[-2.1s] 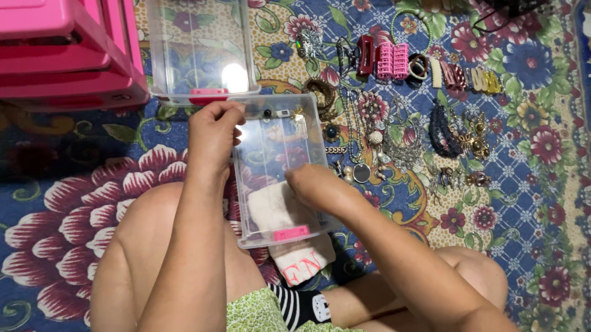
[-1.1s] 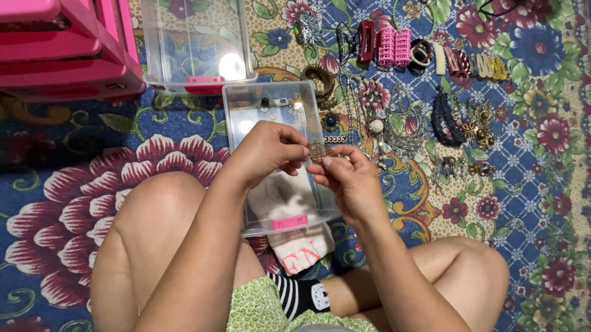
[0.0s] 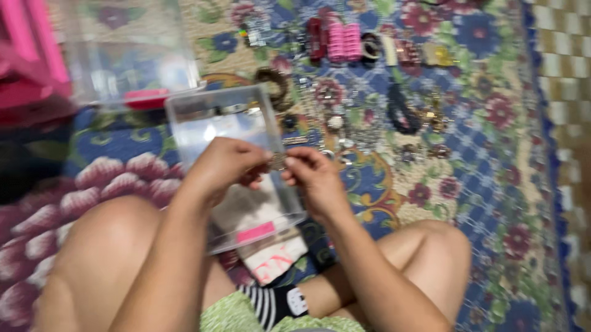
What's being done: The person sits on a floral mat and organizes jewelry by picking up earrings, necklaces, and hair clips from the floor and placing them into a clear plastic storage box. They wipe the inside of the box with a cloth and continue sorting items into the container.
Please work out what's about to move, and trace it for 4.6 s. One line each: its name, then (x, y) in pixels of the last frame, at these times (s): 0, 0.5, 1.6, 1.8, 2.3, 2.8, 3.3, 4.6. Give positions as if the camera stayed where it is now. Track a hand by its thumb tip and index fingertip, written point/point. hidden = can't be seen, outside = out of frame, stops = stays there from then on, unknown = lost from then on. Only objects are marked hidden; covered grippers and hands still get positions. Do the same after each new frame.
gold filigree brooch: (276, 161) (354, 150) (378, 139) (428, 124) (465, 123) (458, 95) (467, 113) (415, 143)
left hand: (266, 156)/(268, 164) (275, 161)/(277, 164) (264, 149)/(267, 151) (283, 163)/(287, 162) (375, 210)/(374, 204) (372, 211)/(375, 202) (374, 209)/(379, 200) (382, 202)/(381, 195)
right hand: (291, 160)/(289, 153) (365, 154)/(363, 149) (381, 148)/(380, 145) (424, 142)/(424, 139) (462, 132)/(464, 131) (456, 104)/(457, 104) (467, 120)/(467, 118) (411, 154)/(410, 150)

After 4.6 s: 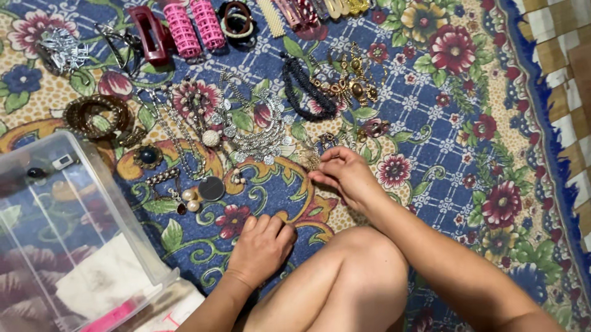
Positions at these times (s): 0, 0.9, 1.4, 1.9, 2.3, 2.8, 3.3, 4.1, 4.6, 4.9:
clear plastic drawer with pink handle: (69, 240) (69, 240) (69, 240) (69, 240) (94, 248) (99, 243) (113, 243) (123, 240) (115, 238) (121, 239)
gold filigree brooch: (310, 160) (296, 168) (296, 168) hidden hidden hidden hidden hidden hidden hidden
black bead earring: (35, 172) (35, 172) (35, 172) (35, 172) (35, 172) (39, 189) (46, 229) (208, 227) (201, 227) hidden
left hand: (291, 239)/(288, 232) (291, 238)/(287, 231) (291, 242)/(287, 232) (41, 282)/(42, 269) outside outside/(6, 256) (5, 256)/(18, 254) (25, 255)/(25, 251) (20, 252)/(22, 249) (29, 249)/(23, 248)
right hand: (324, 164)/(323, 159) (312, 178)/(306, 173) (384, 148)/(383, 141) (214, 221)/(212, 211) (42, 230)/(35, 212) (16, 206)/(41, 196) (33, 246)/(43, 236) (200, 239)/(204, 224) (201, 238)/(197, 221) (204, 238)/(202, 221)

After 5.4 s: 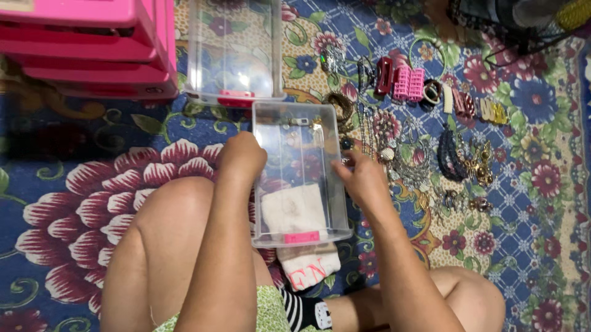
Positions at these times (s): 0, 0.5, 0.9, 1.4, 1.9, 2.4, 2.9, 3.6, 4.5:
clear plastic drawer with pink handle: (299, 172) (327, 184) (339, 191) (349, 246) (347, 259) (347, 248) (344, 243) (333, 239) (341, 240)
small gold earring: (317, 124) (317, 124) (317, 124) (342, 159) (369, 196) (396, 234) (392, 223) (385, 208) hidden
left hand: (256, 151)/(252, 150) (289, 181)/(281, 143) (309, 219)/(292, 158) (320, 266)/(301, 214) (322, 277)/(310, 224) (321, 271)/(309, 219) (315, 263)/(302, 214) (309, 251)/(295, 213) (316, 261)/(298, 206)
right hand: (336, 161)/(345, 156) (366, 192)/(370, 193) (385, 205)/(386, 201) (380, 222)/(374, 210) (376, 239)/(380, 234) (415, 255)/(409, 233) (372, 244)/(377, 239) (403, 225)/(393, 222) (342, 199)/(348, 197)

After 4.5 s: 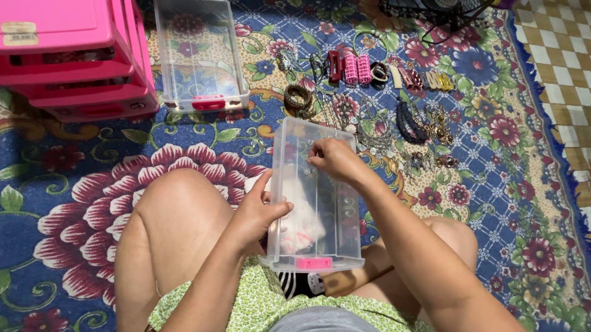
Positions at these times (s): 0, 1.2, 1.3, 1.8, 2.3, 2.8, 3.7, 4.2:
clear plastic drawer with pink handle: (316, 196) (305, 172) (304, 172) (303, 175) (304, 174) (301, 175) (299, 169) (304, 167)
left hand: (291, 206)/(271, 170) (278, 186)/(257, 155) (278, 185)/(257, 155) (278, 193)/(258, 161) (278, 201)/(256, 169) (279, 191)/(255, 161) (277, 186)/(257, 154) (277, 186)/(256, 154)
right hand: (310, 161)/(316, 159) (291, 134)/(296, 133) (291, 133)/(295, 135) (316, 58)/(314, 62) (304, 54)/(302, 55) (330, 69)/(327, 69) (315, 133)/(307, 123) (315, 130)/(311, 125)

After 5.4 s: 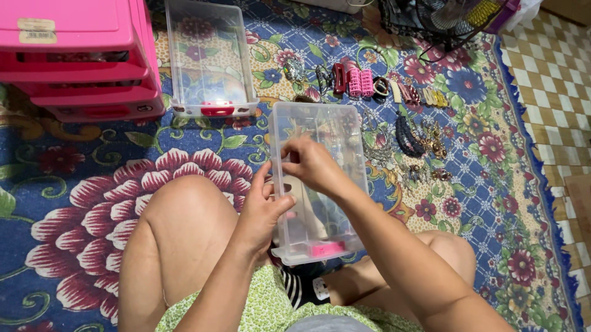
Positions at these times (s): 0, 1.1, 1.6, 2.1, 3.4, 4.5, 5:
clear plastic drawer with pink handle: (319, 183) (318, 182) (318, 181) (317, 180) (318, 183) (311, 182) (306, 181)
small white rectangular clip: hidden (311, 163) (324, 154) (318, 162) (305, 156) hidden hidden
left hand: (291, 198)/(270, 163) (290, 199)/(269, 163) (291, 199)/(271, 162) (291, 198)/(270, 163) (289, 195)/(270, 160) (283, 203)/(261, 174) (281, 199)/(260, 167)
right hand: (282, 164)/(285, 155) (310, 168)/(316, 158) (325, 155)/(325, 149) (323, 156)/(318, 143) (312, 153)/(308, 154) (293, 80)/(294, 81) (308, 54)/(313, 63)

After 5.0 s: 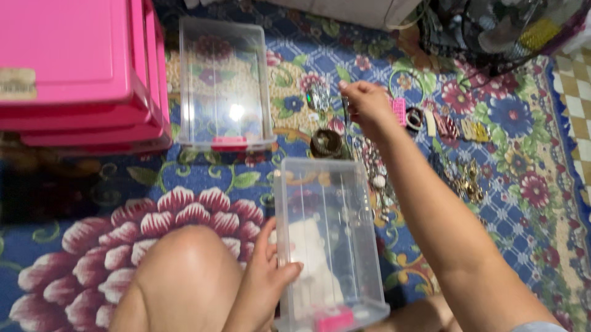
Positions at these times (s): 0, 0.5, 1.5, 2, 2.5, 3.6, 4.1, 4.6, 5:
clear plastic drawer with pink handle: (328, 244) (334, 249) (332, 246) (341, 249) (335, 249) (336, 247) (333, 245) stops
left hand: (298, 268)/(276, 221) (306, 271)/(282, 221) (286, 272)/(280, 228) (307, 273)/(284, 222) (303, 271)/(281, 224) (302, 271)/(282, 224) stops
right hand: (337, 93)/(341, 101) (320, 221)/(325, 211) (420, 219)/(416, 205) (367, 221)/(366, 214) (352, 220)/(357, 221) (335, 202)/(336, 196) (356, 204)/(359, 201) (330, 207)/(332, 200) (326, 206)/(329, 198)

